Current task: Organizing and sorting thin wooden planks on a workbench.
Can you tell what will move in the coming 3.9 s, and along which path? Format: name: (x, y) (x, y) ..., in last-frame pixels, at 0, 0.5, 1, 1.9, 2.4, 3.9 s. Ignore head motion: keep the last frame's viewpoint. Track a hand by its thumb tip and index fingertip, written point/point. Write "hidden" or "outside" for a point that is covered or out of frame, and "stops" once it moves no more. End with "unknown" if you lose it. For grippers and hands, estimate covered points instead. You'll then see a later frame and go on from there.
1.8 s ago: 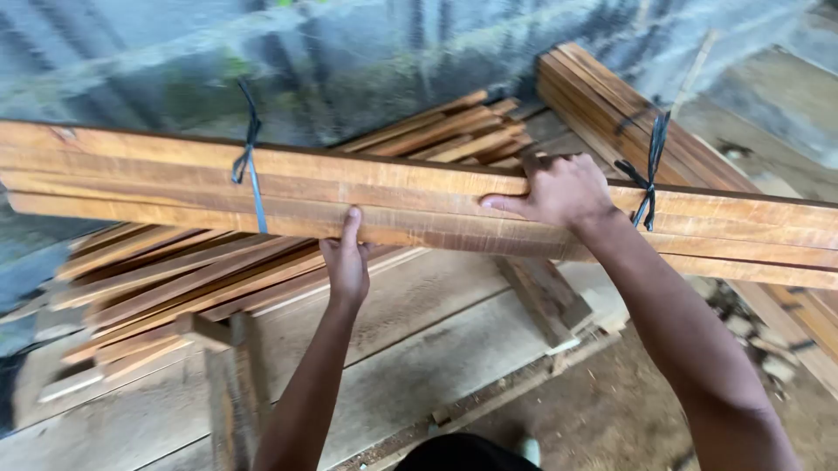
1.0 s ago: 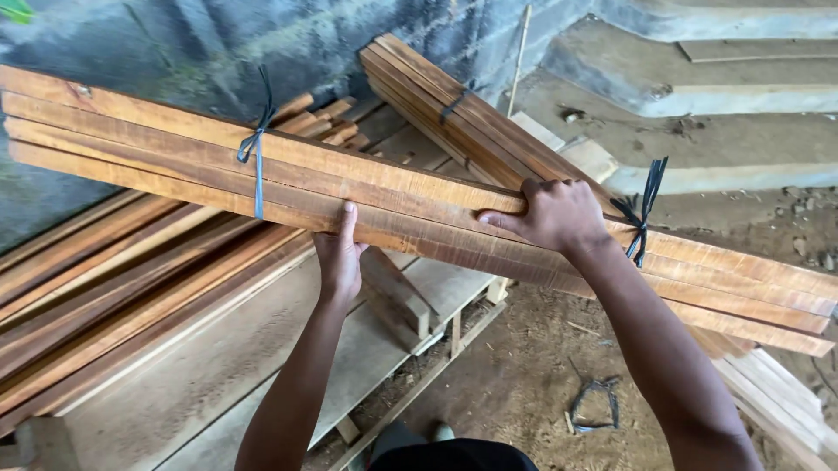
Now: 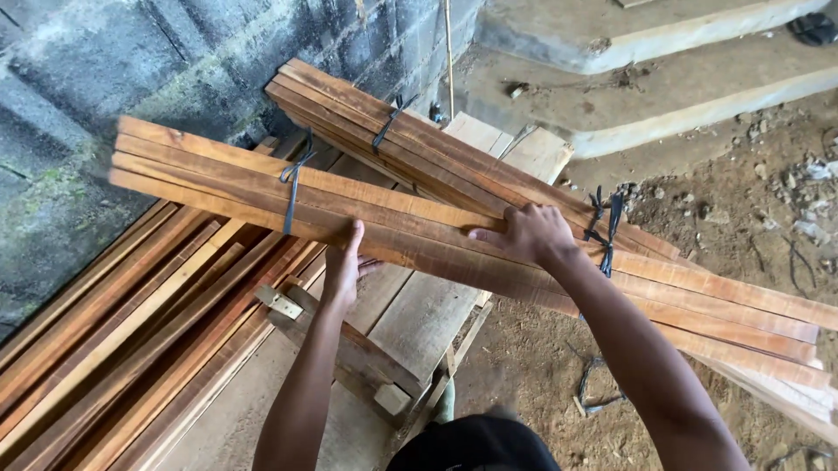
tied bundle of wooden planks: (432, 241) (446, 227) (476, 189) (473, 180) (277, 166) (277, 166)
left hand: (359, 218)/(352, 230) (377, 203)/(371, 215) (414, 145)/(400, 165) (444, 179)/(407, 169) (422, 190)/(398, 174) (308, 378)/(261, 344)
right hand: (472, 237)/(512, 237) (484, 235)/(513, 228) (516, 190)/(538, 200) (488, 224)/(489, 171) (461, 203)/(463, 162) (375, 342)/(341, 296)

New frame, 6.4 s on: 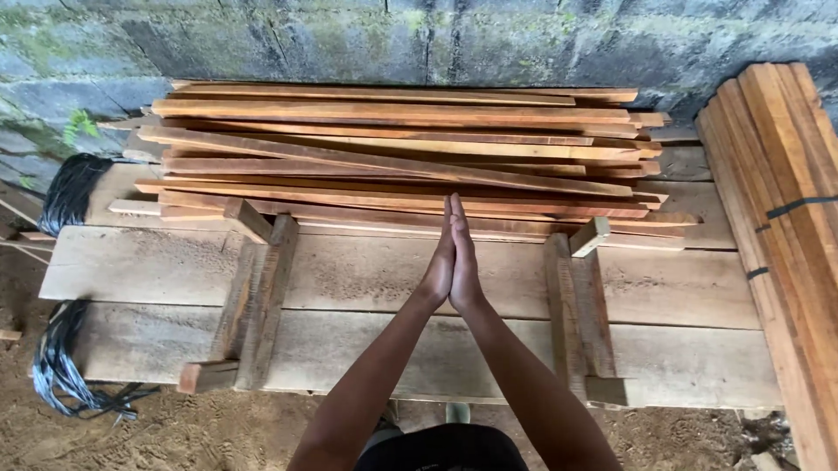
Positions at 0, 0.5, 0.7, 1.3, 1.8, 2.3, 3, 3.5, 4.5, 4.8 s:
long thin plank with a black mark: (406, 113) (406, 113) (406, 113) (406, 113) (406, 113) (406, 113) (406, 113) (387, 120) (389, 114) (388, 101)
left hand: (445, 231)/(450, 202) (391, 197)/(399, 178) (386, 195)/(394, 171) (402, 236)/(397, 242) (338, 227)/(331, 204) (337, 233)/(331, 209) (342, 186)/(335, 174) (348, 133)/(337, 116) (334, 153)/(326, 151) (328, 128)/(322, 113)
right hand: (451, 240)/(453, 225) (374, 218)/(370, 215) (356, 212)/(348, 212) (400, 219)/(406, 220) (455, 222)/(468, 197) (456, 229)/(470, 199) (478, 177)/(484, 175) (456, 125)/(461, 102) (458, 139)/(469, 137) (459, 128)/(470, 104)

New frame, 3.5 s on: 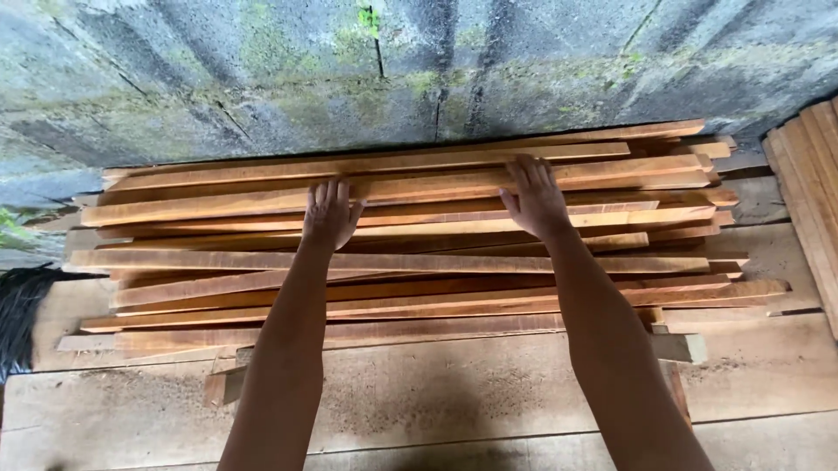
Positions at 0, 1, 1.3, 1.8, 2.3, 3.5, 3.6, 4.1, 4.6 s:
long thin plank with a black mark: (412, 187) (411, 172) (411, 164) (405, 166) (405, 166) (415, 190) (414, 200) (411, 258) (417, 369)
thin plank with a pointed end: (373, 165) (373, 165) (373, 165) (375, 160) (373, 190) (374, 206) stops
left hand: (364, 203)/(348, 182) (349, 230)/(338, 224) (337, 194)/(327, 178) (332, 171)/(307, 148) (327, 179)/(312, 177) (331, 205)/(316, 182) (327, 214)/(315, 188) (291, 236)/(280, 223) (304, 333)/(269, 312)
right hand: (500, 189)/(507, 163) (503, 204)/(516, 199) (501, 186)/(514, 156) (497, 156)/(516, 132) (504, 166)/(522, 158) (520, 198)/(527, 171) (525, 203)/(528, 179) (563, 240)/(569, 222) (565, 314)/(593, 302)

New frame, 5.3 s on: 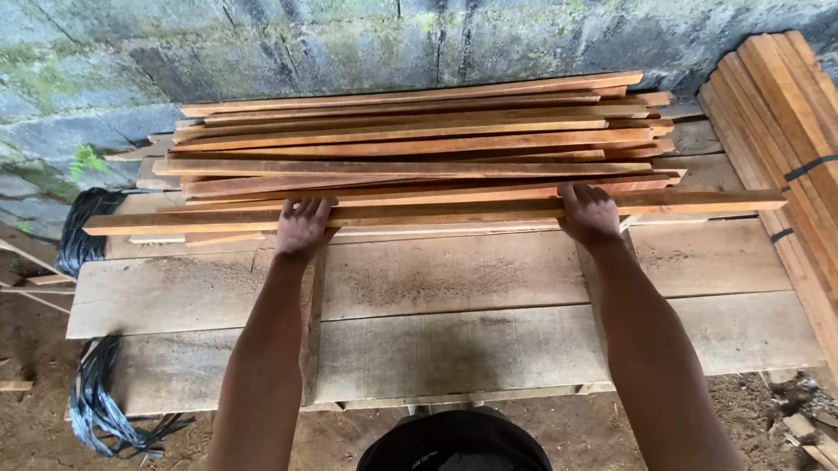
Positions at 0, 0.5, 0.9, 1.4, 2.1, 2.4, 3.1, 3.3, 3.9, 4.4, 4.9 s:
long thin plank with a black mark: (439, 212) (440, 240) (438, 250) stops
left hand: (334, 226)/(328, 206) (355, 256)/(343, 239) (349, 267)/(343, 249) (367, 262)/(358, 244) (380, 260)/(362, 258) (379, 258)/(364, 255) (393, 254)/(375, 247) (429, 256)/(418, 246) (397, 262)/(373, 254) stops
right hand: (563, 209)/(564, 192) (538, 241)/(557, 223) (533, 255)/(541, 234) (520, 255)/(534, 235) (510, 257)/(536, 249) (507, 257)/(534, 249) (484, 250)/(499, 244) (437, 263)/(449, 255) (474, 257)/(495, 248) (475, 259)/(495, 245) (469, 253)/(484, 235)

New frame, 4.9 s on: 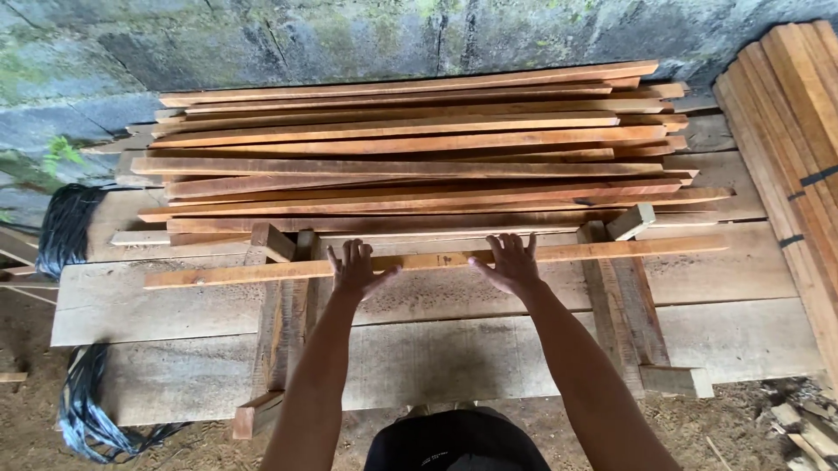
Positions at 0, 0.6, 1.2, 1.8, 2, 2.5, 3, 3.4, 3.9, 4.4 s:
thin plank with a pointed end: (386, 128) (386, 128) (386, 128) (386, 128) (390, 126) (391, 140) (405, 146) (406, 169) (418, 202) (420, 249)
left hand: (398, 270)/(369, 258) (389, 256)/(369, 260) (365, 207)/(356, 208) (314, 142)/(309, 114) (317, 143)/(305, 118) (309, 147)/(301, 125) (327, 162)/(304, 130) (325, 180)/(296, 159) (335, 213)/(304, 188) (336, 259)/(310, 242)
right hand: (472, 263)/(488, 242) (478, 259)/(492, 253) (507, 209)/(508, 204) (504, 128)/(512, 101) (499, 127)/(512, 93) (519, 135)/(522, 118) (543, 156)/(561, 132) (556, 178)/(575, 158) (564, 213)/(586, 187) (562, 253)/(580, 234)

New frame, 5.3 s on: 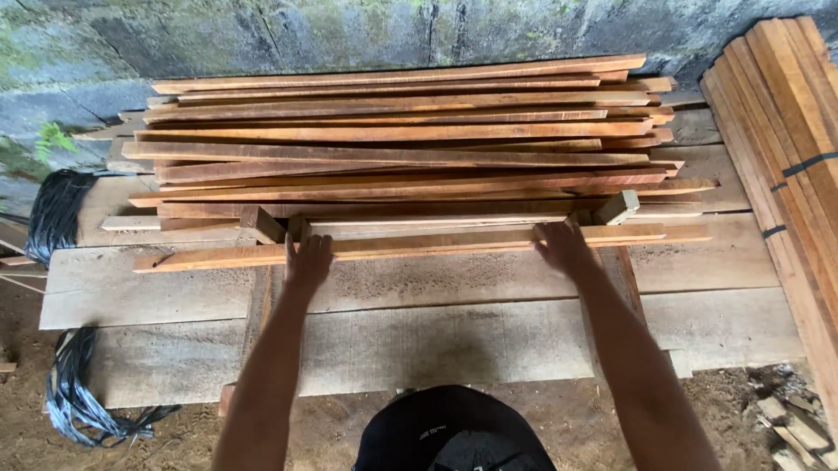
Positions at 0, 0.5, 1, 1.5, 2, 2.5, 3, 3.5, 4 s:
long thin plank with a black mark: (429, 250) (429, 250) (429, 250) (429, 250) (429, 250) (426, 254) (433, 296) stops
thin plank with a pointed end: (409, 242) (411, 243) (409, 243) (405, 243) (406, 247) (406, 252) (409, 264) (409, 246) (412, 249)
left hand: (332, 257)/(325, 241) (326, 257)/(329, 236) (326, 261)/(327, 239) (327, 259)/(328, 237) (329, 261)/(327, 242) (345, 271)/(328, 260) (345, 270)/(329, 268) (352, 262)/(339, 242) (359, 256)/(340, 245)
right hand: (535, 244)/(536, 225) (538, 247)/(537, 228) (534, 244)/(538, 223) (536, 244)/(533, 223) (526, 252)/(530, 231) (507, 257)/(524, 246) (508, 255)/(524, 249) (502, 250)/(505, 226) (491, 247)/(504, 230)

